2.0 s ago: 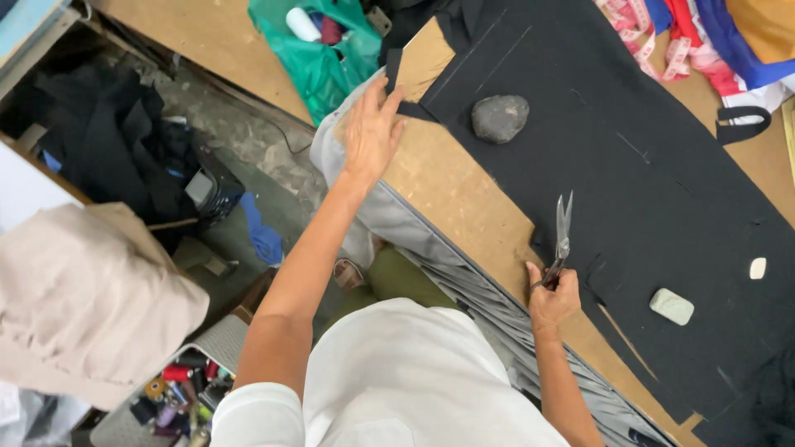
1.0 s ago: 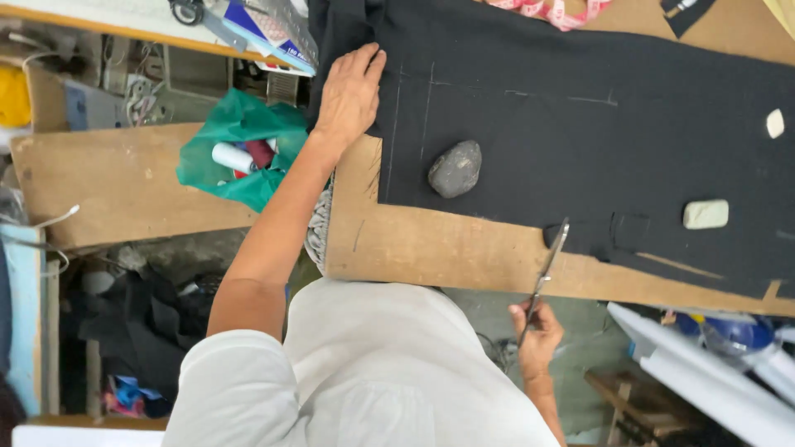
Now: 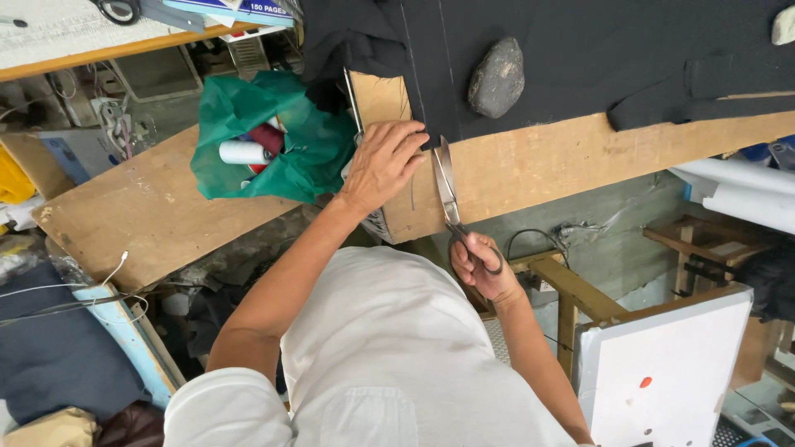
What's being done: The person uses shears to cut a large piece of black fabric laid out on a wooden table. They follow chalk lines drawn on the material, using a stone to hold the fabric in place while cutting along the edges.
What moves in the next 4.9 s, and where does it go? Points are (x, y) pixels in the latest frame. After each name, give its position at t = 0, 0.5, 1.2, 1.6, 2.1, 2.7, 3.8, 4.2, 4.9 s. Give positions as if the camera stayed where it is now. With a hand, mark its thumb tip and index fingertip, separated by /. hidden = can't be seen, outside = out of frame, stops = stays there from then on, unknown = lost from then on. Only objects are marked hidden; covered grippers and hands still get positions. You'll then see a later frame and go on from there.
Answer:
metal shears with black handles: (451, 211) (446, 197) (445, 196) (444, 193) (445, 187) (442, 176) (436, 139) (434, 132) (428, 98)
right hand: (470, 235)/(462, 257) (441, 230)/(451, 246) (438, 230)/(451, 247) (438, 228)/(450, 246) (441, 217)/(453, 239) (434, 211)/(451, 231) (432, 168)/(445, 197) (431, 159)/(444, 190) (426, 123)/(436, 159)

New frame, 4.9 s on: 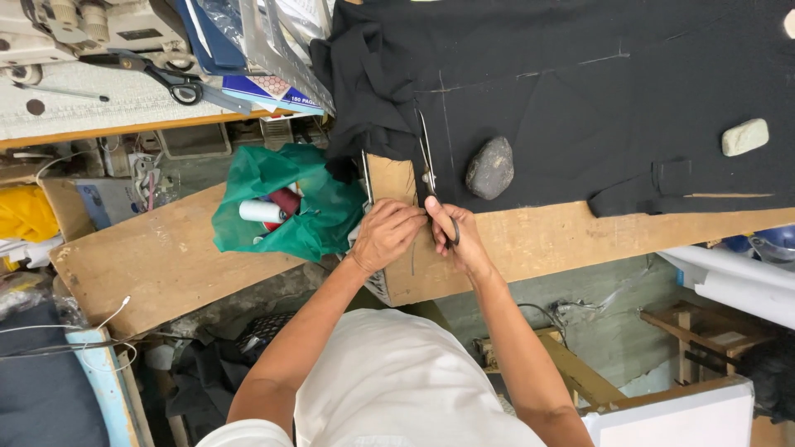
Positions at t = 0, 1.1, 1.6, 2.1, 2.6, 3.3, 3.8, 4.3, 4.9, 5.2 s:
metal shears with black handles: (430, 179) (430, 164) (431, 157) (431, 148) (428, 145) (463, 301) (517, 303) (667, 337) outside outside
black fabric offcut: (370, 99) (361, 70) (357, 67) (353, 63) (362, 69) outside (497, 8) hidden hidden hidden
left hand: (421, 220)/(423, 220) (399, 107)/(394, 83) (398, 107)/(394, 81) (397, 105)/(393, 81) (391, 105)/(394, 80) outside (546, 224)/(572, 198) (640, 268)/(670, 236) (642, 254)/(667, 226) (641, 251)/(675, 226)
right hand: (427, 199)/(434, 230) (421, 184)/(432, 215) (419, 172)/(428, 206) (412, 168)/(427, 197) (415, 169)/(428, 198) (459, 332)/(482, 366) (521, 329)/(521, 347) (693, 361)/(684, 379) outside outside

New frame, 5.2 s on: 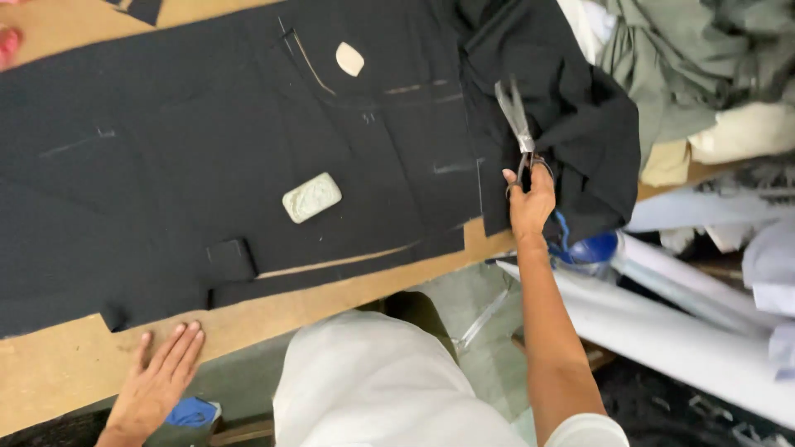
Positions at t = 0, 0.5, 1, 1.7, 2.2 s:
metal shears with black handles: (525, 144) (537, 18) (511, 32) (514, 15) (514, 15)
bunched black fabric: (565, 106) (541, 32) (525, 23) stops
clear plastic ruler: hidden outside outside outside (440, 161)
left hand: (188, 365)/(202, 333) (334, 356)/(317, 336) (466, 203)/(438, 182) (534, 194)/(516, 164) (586, 192)/(564, 187)
right hand: (507, 170)/(531, 158) (545, 49)/(561, 42) (535, 63)/(548, 53) outside (497, 158)/(490, 149)

